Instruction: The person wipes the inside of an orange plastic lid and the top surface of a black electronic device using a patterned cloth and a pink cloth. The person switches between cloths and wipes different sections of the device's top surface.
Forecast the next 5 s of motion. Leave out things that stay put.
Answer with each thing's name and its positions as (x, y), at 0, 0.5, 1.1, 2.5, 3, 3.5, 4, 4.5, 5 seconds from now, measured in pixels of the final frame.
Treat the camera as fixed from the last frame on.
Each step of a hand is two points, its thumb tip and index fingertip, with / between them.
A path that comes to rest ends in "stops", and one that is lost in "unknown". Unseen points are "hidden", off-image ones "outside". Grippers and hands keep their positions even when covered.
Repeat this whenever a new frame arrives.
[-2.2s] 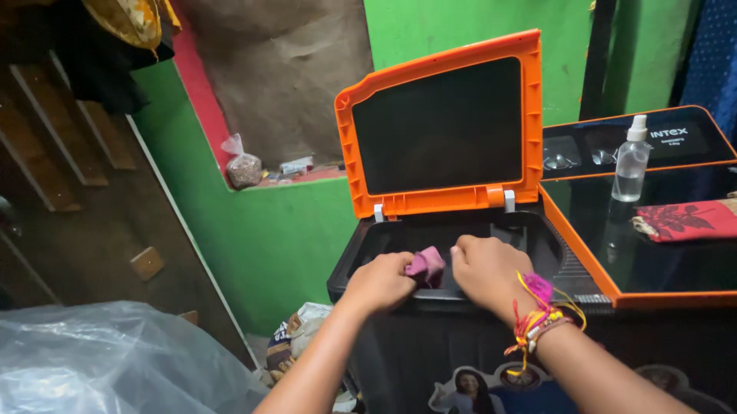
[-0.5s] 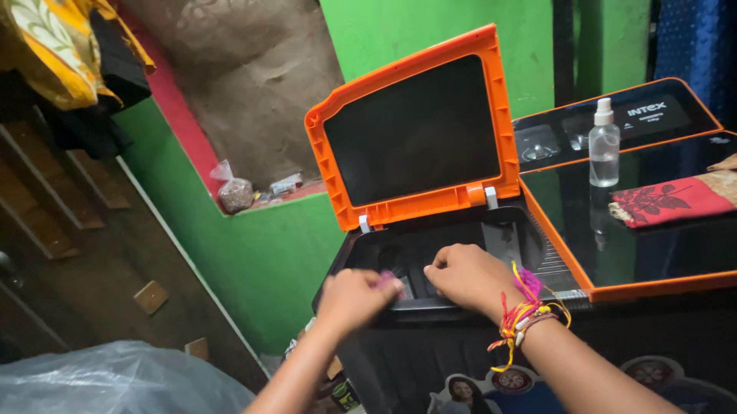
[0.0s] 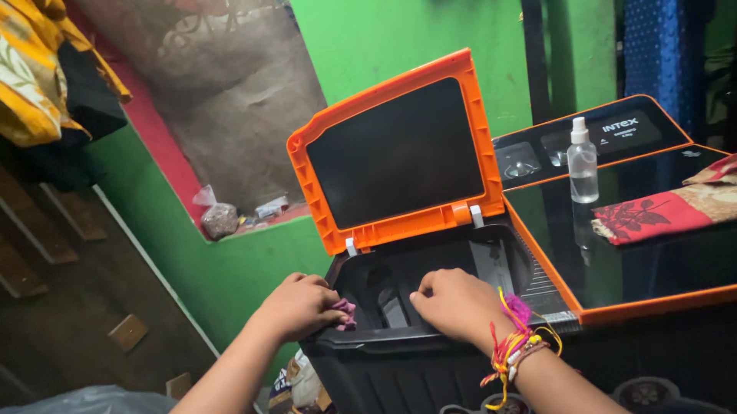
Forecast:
pink cloth: (344, 314) hidden hidden (469, 239) (428, 247) (369, 257) (395, 292) (410, 293) (440, 235)
left hand: (344, 321)/(341, 312) (359, 273)/(357, 271) (378, 278)/(380, 270) (443, 266)/(453, 249) (414, 271)/(417, 251) (395, 273)/(390, 272) (389, 284)/(391, 283) (404, 289)/(396, 271) (390, 272)/(383, 282)
right hand: (415, 297)/(426, 298) (412, 302)/(426, 303) (411, 302)/(426, 306) (413, 311)/(427, 319) (409, 316)/(419, 317) (406, 315)/(415, 318) (407, 306)/(433, 268) (428, 288)/(427, 280) (474, 231)/(465, 215)

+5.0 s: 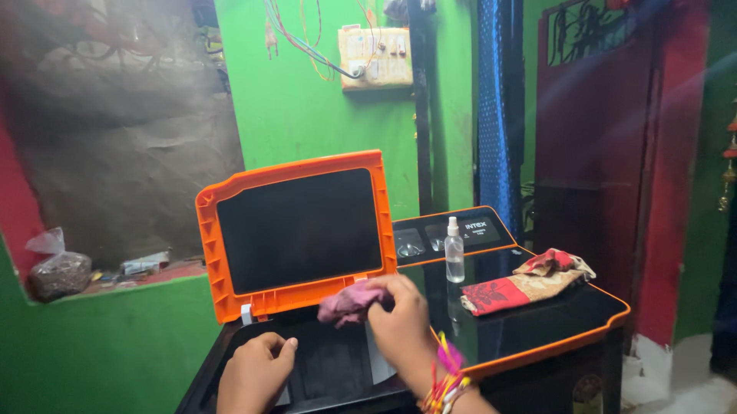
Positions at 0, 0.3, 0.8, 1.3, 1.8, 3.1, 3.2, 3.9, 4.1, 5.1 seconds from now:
pink cloth: (349, 304) (419, 280) (492, 269) (501, 272) stops
red and beige patterned cloth: (526, 284) (526, 284) (526, 284) (526, 299) (347, 360) (373, 342) (374, 339) (375, 314) (385, 340) (388, 295)
left hand: (294, 341)/(284, 352) (291, 344)/(283, 356) (293, 347)/(283, 357) (294, 345)/(286, 355) (299, 335)/(327, 318) (345, 307)/(339, 314) (352, 304)/(345, 307) (356, 298)/(354, 299) (362, 302)/(358, 306) (386, 300)/(374, 300)
right hand: (378, 301)/(371, 287) (439, 256)/(435, 253) (505, 284)/(519, 246) (508, 304)/(497, 295) (345, 319)/(337, 299) (402, 294)/(397, 296) (403, 293)/(398, 296) (403, 292)/(398, 296) (401, 292)/(398, 297) (403, 290)/(397, 288)

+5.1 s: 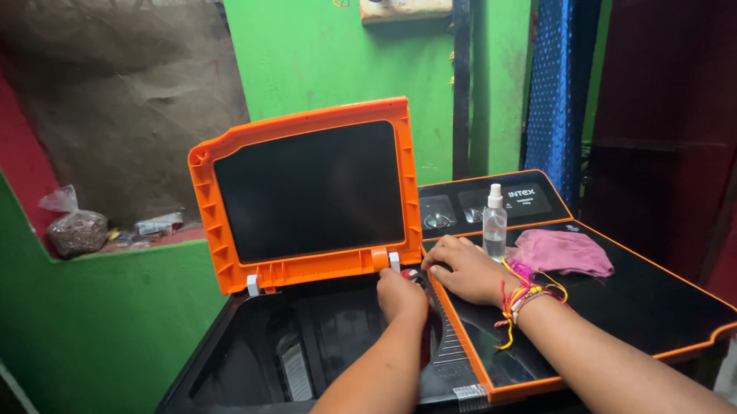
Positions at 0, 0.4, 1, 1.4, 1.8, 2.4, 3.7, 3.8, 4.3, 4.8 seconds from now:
red and beige patterned cloth: (415, 278) (416, 324) (422, 285) (421, 277) (420, 268) (379, 309) (426, 336) (378, 312) (419, 273) (417, 316)
left hand: (413, 277)/(399, 277) (398, 272)/(403, 270) (416, 275)/(416, 270) (420, 273)/(414, 268) (420, 266)/(413, 263) (430, 272)/(426, 269) (428, 275)/(424, 270) (424, 275)/(420, 271) (420, 275)/(415, 270) (394, 257)/(391, 262)
right hand: (434, 271)/(427, 267) (433, 271)/(426, 262) (433, 271)/(427, 261) (434, 271)/(428, 263) (434, 272)/(427, 257) (435, 270)/(429, 244) stops

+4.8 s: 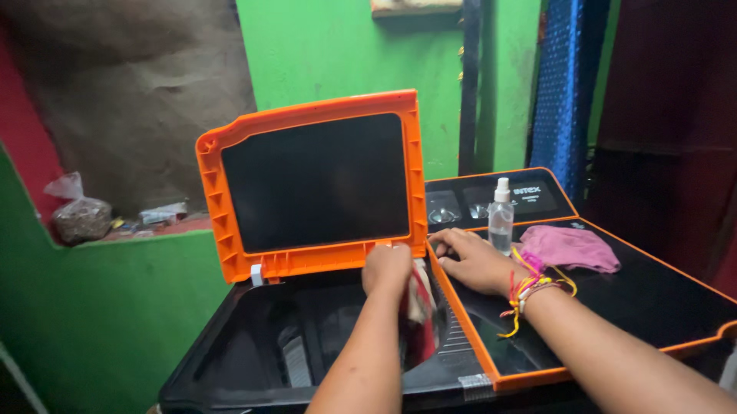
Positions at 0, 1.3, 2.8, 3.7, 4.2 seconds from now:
red and beige patterned cloth: (419, 308) (422, 322) (405, 368) (399, 365) (396, 364)
left hand: (398, 249)/(395, 255) (424, 286)/(418, 285) (425, 366)/(396, 368) (488, 260)/(452, 291) (430, 399)/(379, 367)

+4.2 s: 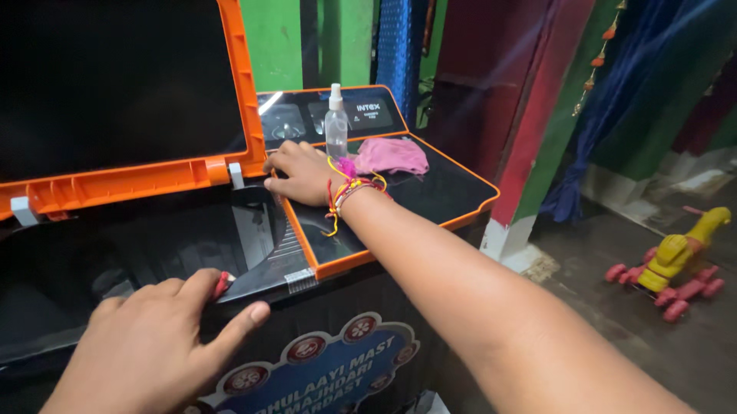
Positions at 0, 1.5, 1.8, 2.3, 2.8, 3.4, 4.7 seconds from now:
red and beige patterned cloth: (222, 283) (152, 233) (193, 264) (254, 254) (156, 310) (215, 308) (281, 251)
left hand: (258, 307)/(205, 291) (194, 224)/(106, 209) (188, 235)/(184, 249) (247, 262)/(244, 265) (193, 216)/(190, 204) (194, 355)/(222, 286) (264, 169)/(299, 197)
right hand: (268, 186)/(269, 170) (274, 176)/(270, 163) (273, 178)/(269, 167) (275, 178)/(270, 169) (275, 177)/(270, 169) (274, 178)/(270, 171) (278, 174)/(266, 145)

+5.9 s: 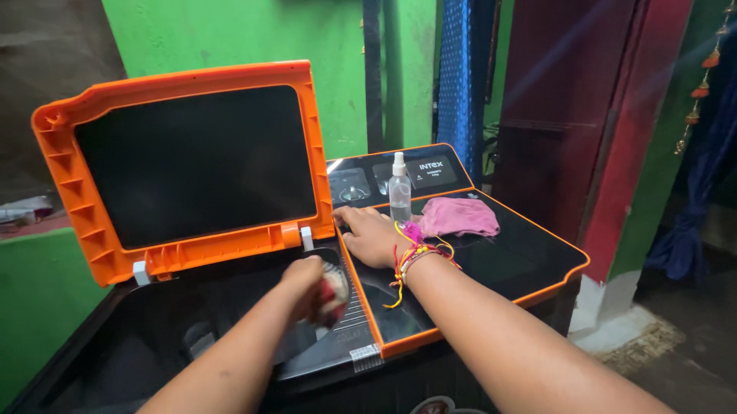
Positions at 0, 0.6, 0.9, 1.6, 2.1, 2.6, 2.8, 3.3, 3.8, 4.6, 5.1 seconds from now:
red and beige patterned cloth: (329, 294) (342, 307) (324, 329) (139, 398) (146, 398) (153, 399) (156, 399) (181, 368) (312, 341) (252, 352) (323, 328)
left hand: (323, 260)/(332, 271) (356, 297)/(336, 316) (332, 323)/(316, 343) (141, 384)/outside (304, 346)/(290, 369) (296, 374)/(283, 384) (149, 413)/(146, 399) (245, 378)/(232, 371) (369, 372)/(354, 350) (315, 363)/(306, 346) (398, 346)/(363, 319)
right hand: (346, 233)/(335, 213) (345, 236)/(334, 216) (344, 235)/(334, 216) (344, 239)/(336, 230) (345, 239)/(334, 233) (342, 241)/(334, 236) (343, 244)/(335, 240) (344, 243)/(334, 245) (344, 243)/(335, 245) (344, 243)/(337, 246) (347, 262)/(335, 254)

